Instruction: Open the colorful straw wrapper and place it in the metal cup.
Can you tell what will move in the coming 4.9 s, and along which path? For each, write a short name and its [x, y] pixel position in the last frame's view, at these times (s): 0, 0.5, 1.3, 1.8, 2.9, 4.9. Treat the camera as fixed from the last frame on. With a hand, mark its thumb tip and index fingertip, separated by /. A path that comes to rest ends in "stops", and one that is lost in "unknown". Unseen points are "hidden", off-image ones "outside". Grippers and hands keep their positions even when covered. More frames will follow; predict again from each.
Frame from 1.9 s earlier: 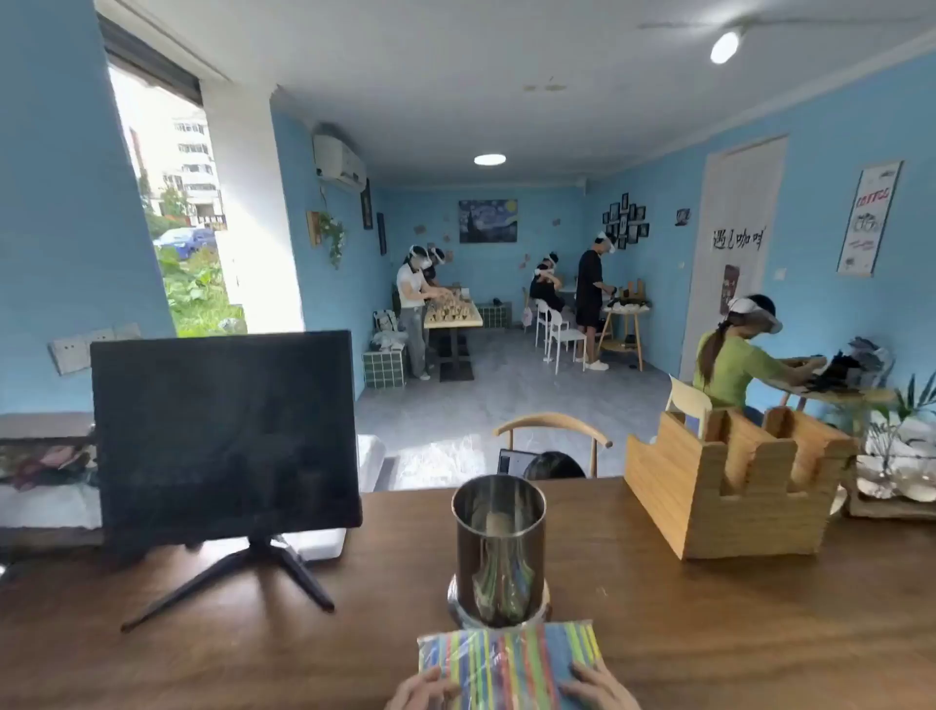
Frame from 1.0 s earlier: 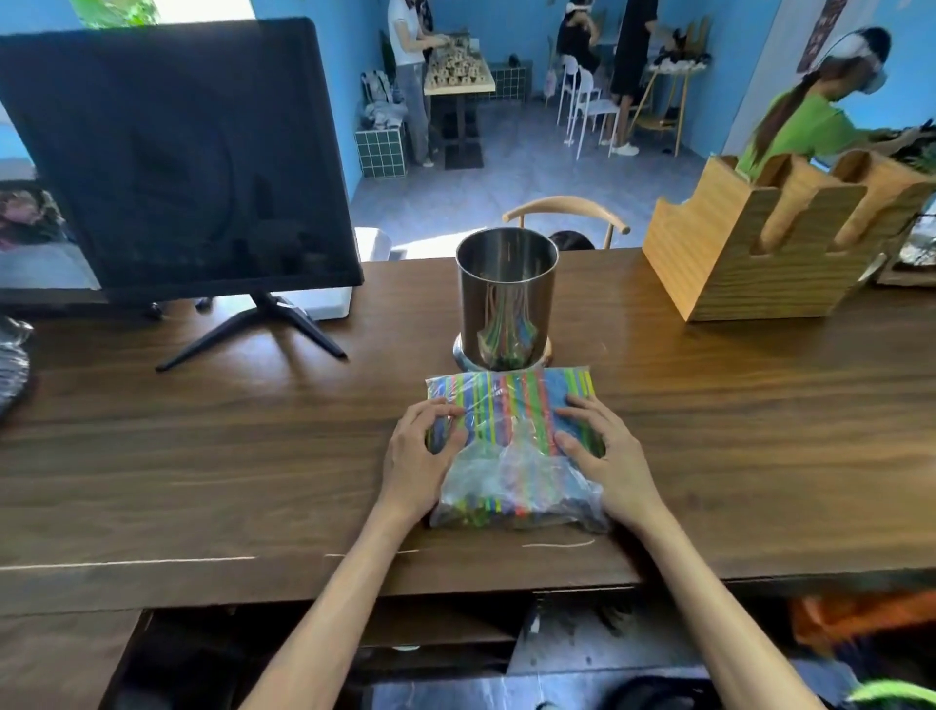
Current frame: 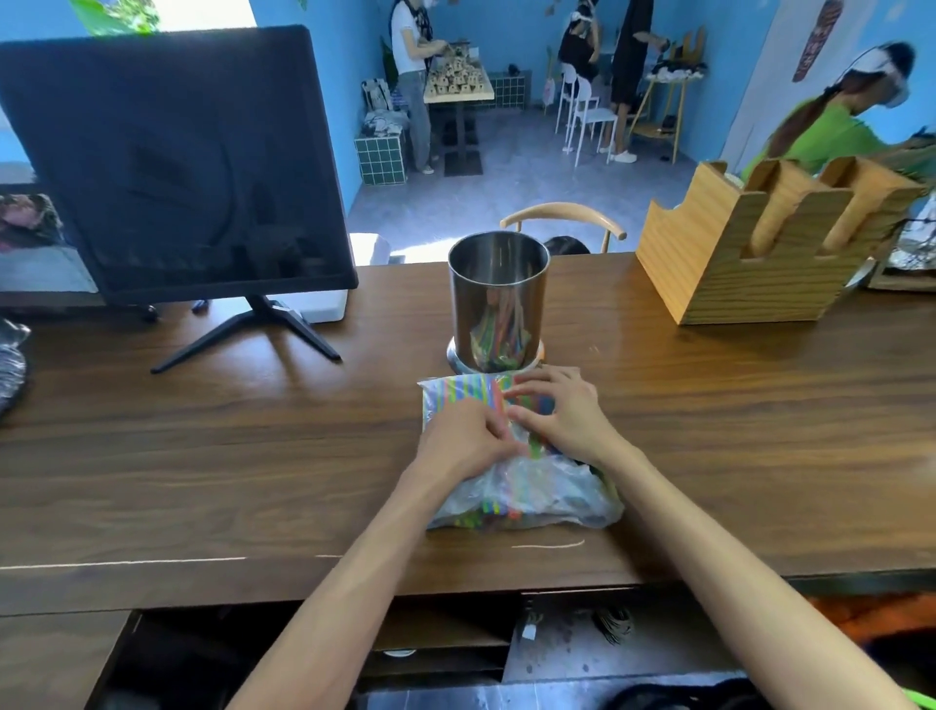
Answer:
clear plastic straw bag: [516, 457] [517, 485] [518, 507] [517, 507] [518, 497] [508, 383]
bundle of colorful straws: [509, 444] [506, 448] [511, 446] [510, 446] [509, 434] [492, 391]
left hand: [523, 445]/[499, 457] [568, 611]/[554, 600] [488, 467]/[493, 441] [414, 457]/[454, 421] [494, 485]/[507, 406] [492, 415]/[489, 406]
right hand: [508, 406]/[504, 393] [509, 401]/[508, 387] [532, 425]/[532, 393] [584, 433]/[561, 397] [531, 485]/[520, 399] [504, 406]/[495, 369]

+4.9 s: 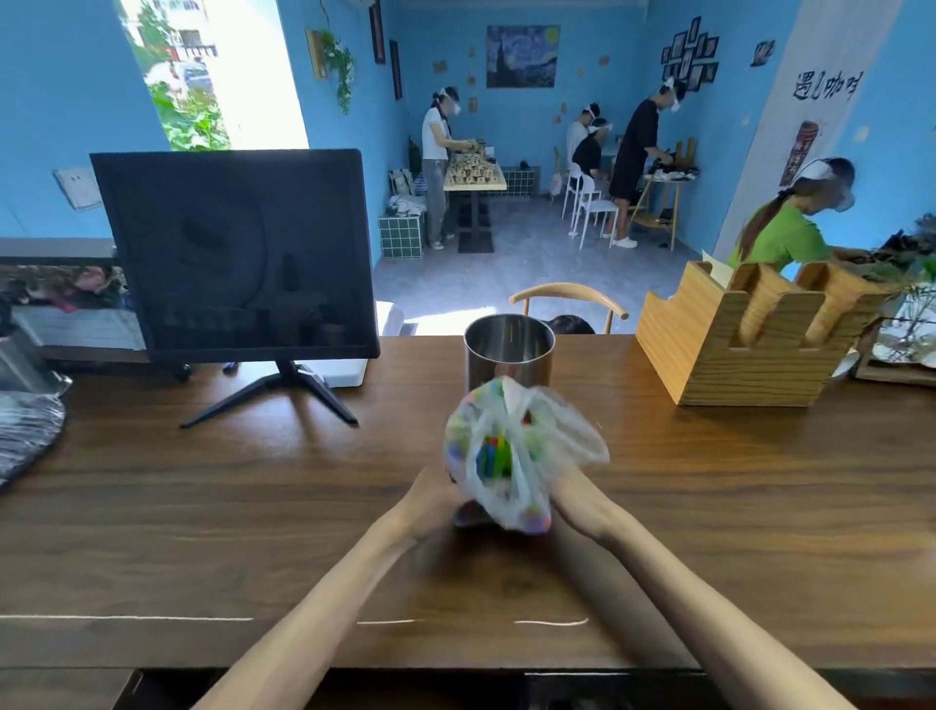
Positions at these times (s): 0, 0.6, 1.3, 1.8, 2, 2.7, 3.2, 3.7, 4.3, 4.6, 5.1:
clear plastic straw bag: [515, 454] [506, 433] [500, 423] [499, 428] [495, 428] [494, 460] [487, 457] [486, 506] [488, 520] [486, 510] [481, 510]
bundle of colorful straws: [500, 461] [493, 468] [488, 443] [492, 441] [490, 441] [494, 456] [487, 453] [496, 461] [494, 459] [486, 452] [470, 445]
left hand: [500, 483]/[497, 475] [502, 452]/[507, 435] [510, 425]/[450, 366] [508, 451]/[445, 352] [530, 423]/[448, 350] [510, 485]/[473, 418] [515, 484]/[460, 388] [510, 515]/[497, 463] [525, 502]/[446, 372] [513, 473]/[440, 367] [486, 484]/[444, 409]
right hand: [511, 475]/[504, 440] [473, 489]/[483, 435] [492, 445]/[517, 378] [463, 427]/[526, 351] [464, 431]/[516, 351] [474, 488]/[493, 426] [477, 474]/[482, 388] [470, 503]/[475, 454] [476, 504]/[474, 451] [486, 488]/[463, 442] [446, 475]/[479, 404]

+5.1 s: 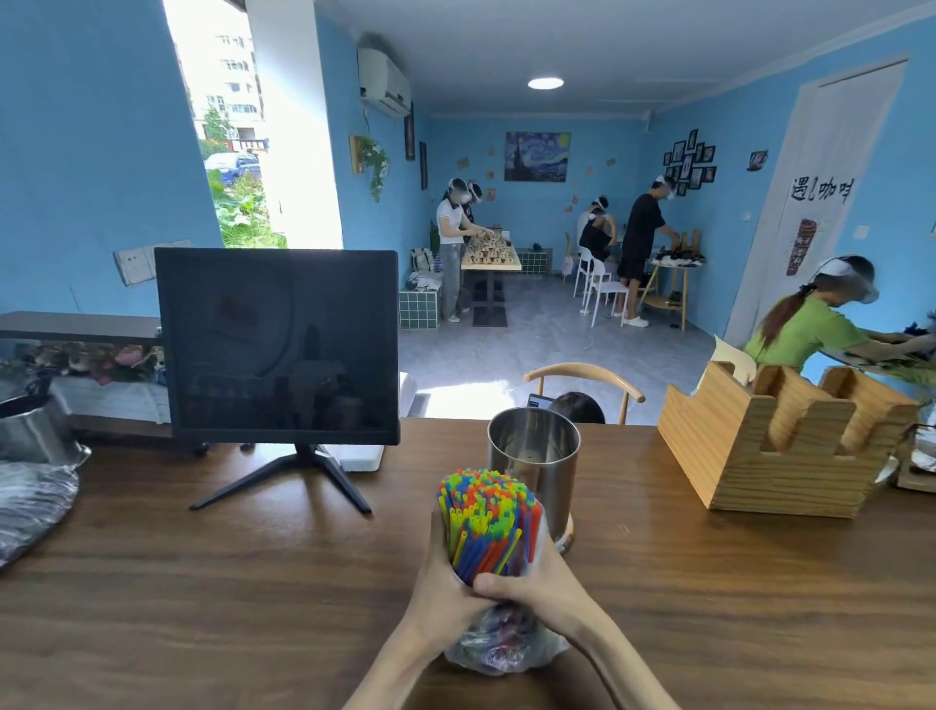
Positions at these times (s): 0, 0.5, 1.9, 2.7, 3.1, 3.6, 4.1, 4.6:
clear plastic straw bag: [505, 632] [500, 645] hidden [660, 493] [652, 474] [649, 474] stops
bundle of colorful straws: [493, 553] [504, 556] hidden [597, 445] [587, 442] stops
metal cup: [534, 468] [534, 468] [534, 468] [534, 468] [534, 468] [458, 489] [499, 495] [510, 492]
left hand: [509, 599]/[467, 510] [509, 628]/[474, 527] unknown

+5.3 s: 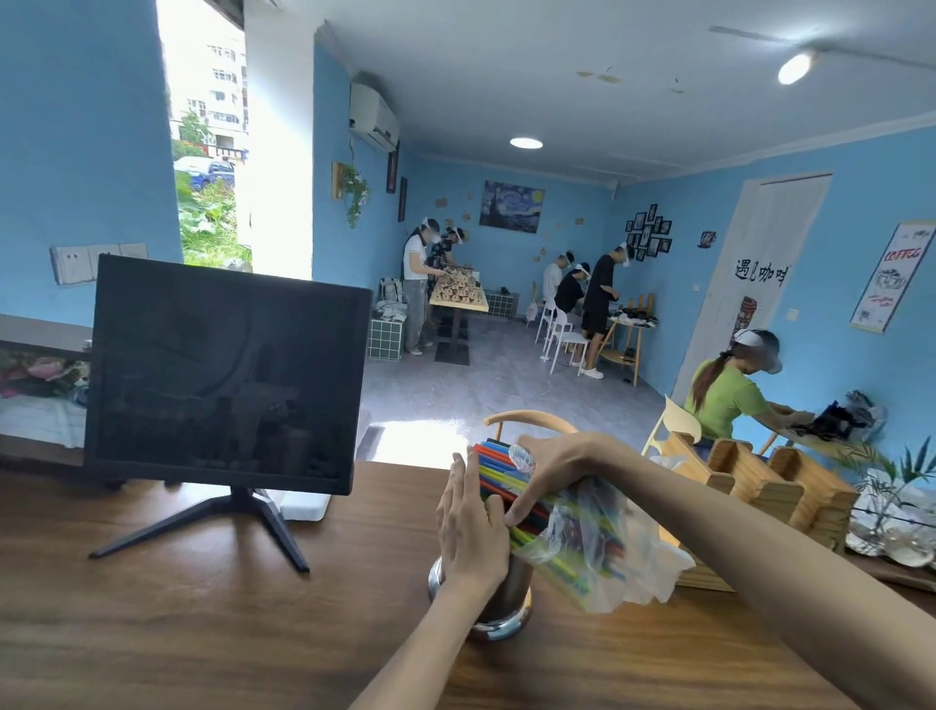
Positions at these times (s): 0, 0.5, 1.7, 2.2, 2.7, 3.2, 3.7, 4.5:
clear plastic straw bag: [603, 545] [614, 536] [630, 544] [620, 541] [634, 545] [642, 527] [633, 520] [559, 510]
bundle of colorful straws: [553, 509] [560, 508] [571, 532] [571, 530] [584, 539] [569, 536] [559, 536] [542, 542]
metal cup: [491, 580] [502, 582] [509, 603] [517, 607] [533, 609] stops
left hand: [486, 492]/[467, 444] [489, 477]/[472, 447] [512, 480]/[498, 460] [506, 492]/[519, 483] [516, 480]/[521, 465] [520, 489]/[522, 467] [508, 520]/[532, 492] [521, 491]/[517, 457]
right hand: [504, 519]/[512, 464] [507, 512]/[509, 451] [536, 540]/[527, 512] [527, 531]/[542, 507] [531, 528]/[516, 475] [527, 490]/[528, 476] [588, 450]/[565, 400] [555, 477]/[542, 498]

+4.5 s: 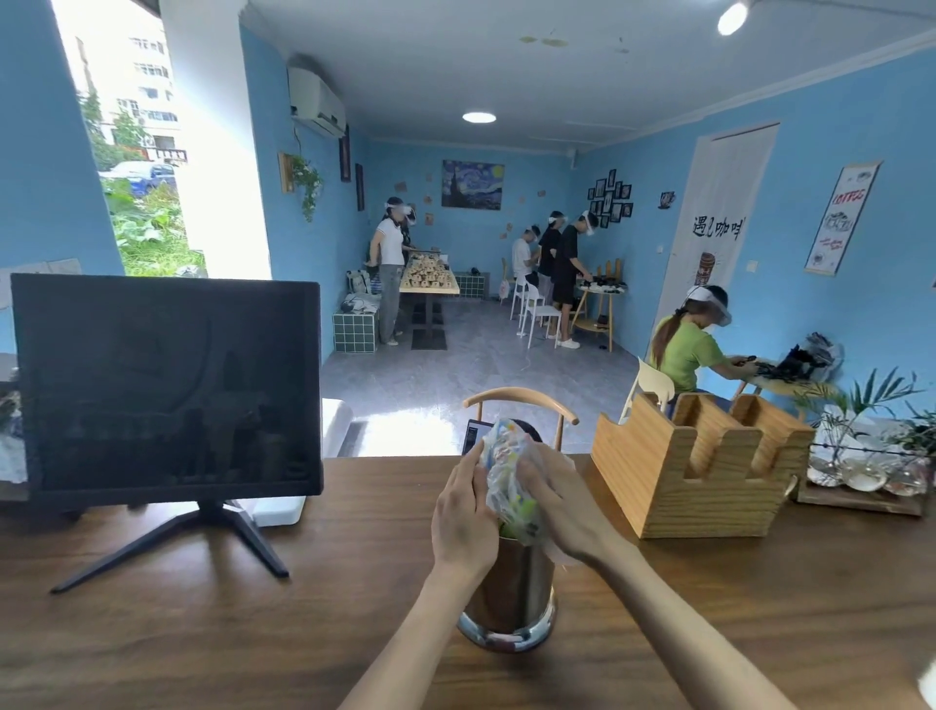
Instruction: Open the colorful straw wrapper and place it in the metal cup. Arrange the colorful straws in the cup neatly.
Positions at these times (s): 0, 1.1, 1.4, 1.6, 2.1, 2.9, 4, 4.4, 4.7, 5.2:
clear plastic straw bag: [518, 483] [521, 481] [547, 470] [578, 450] [611, 407] [781, 607] stops
bundle of colorful straws: [512, 515] [513, 520] [519, 515] [520, 510] [523, 505] [523, 506] [498, 528] [479, 549] [470, 564] [463, 573]
metal cup: [510, 583] [510, 583] [510, 583] [510, 583] [510, 583] [510, 583] [511, 613] [483, 643] [471, 658] [467, 663]
left hand: [488, 468]/[482, 436] [490, 457]/[479, 433] [478, 461]/[474, 431] [485, 463]/[477, 434] [514, 472]/[494, 440] [513, 488]/[489, 444] [482, 482]/[472, 456] [455, 493]/[460, 470] [443, 500]/[455, 483] [428, 510]/[442, 481]
right hand: [517, 450]/[508, 473] [511, 460]/[499, 432] [558, 406]/[536, 387] [596, 366]/[568, 354] [699, 307]/[643, 313] [663, 555]/[699, 528] [535, 487]/[525, 469] [511, 490]/[486, 482] [508, 511]/[481, 493] [497, 509]/[474, 494]

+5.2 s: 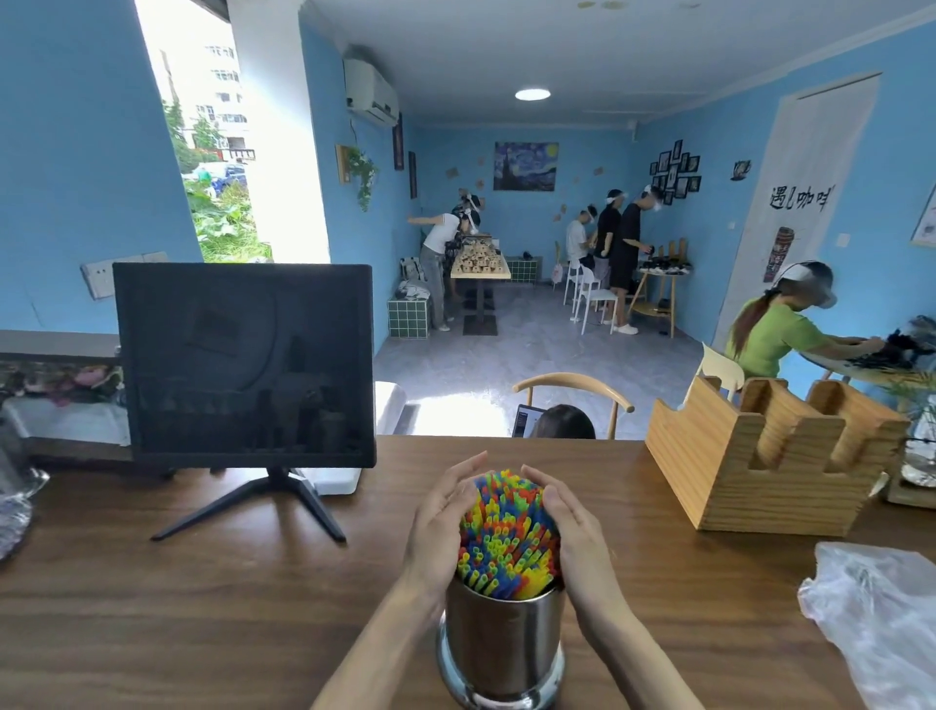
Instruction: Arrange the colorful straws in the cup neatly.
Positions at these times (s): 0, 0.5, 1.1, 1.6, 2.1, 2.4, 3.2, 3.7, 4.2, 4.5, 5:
bundle of colorful straws: [507, 547] [514, 555] [511, 546] [488, 524] [474, 516] [466, 515] [471, 518] [467, 517] [464, 517] [465, 514] [472, 513]
single blue straw: hidden hidden hidden hidden hidden hidden [472, 501] [450, 478] [520, 441] [521, 457] [503, 460]
left hand: [474, 485]/[488, 457] [524, 525]/[519, 467] [479, 526]/[453, 468] [441, 465]/[458, 456] [426, 465]/[433, 440] [472, 521]/[466, 486] [473, 528]/[473, 519] [449, 432]/[463, 430] [425, 469]/[431, 462] [453, 554]/[452, 510] [477, 568]/[473, 540]
right hand: [543, 488]/[520, 471] [528, 514]/[515, 474] [540, 553]/[562, 477] [494, 554]/[537, 477] [491, 538]/[538, 469] [490, 526]/[493, 489] [495, 510]/[484, 487] [488, 489]/[477, 460] [566, 424]/[566, 417] [531, 404]/[556, 372] [509, 423]/[528, 400]

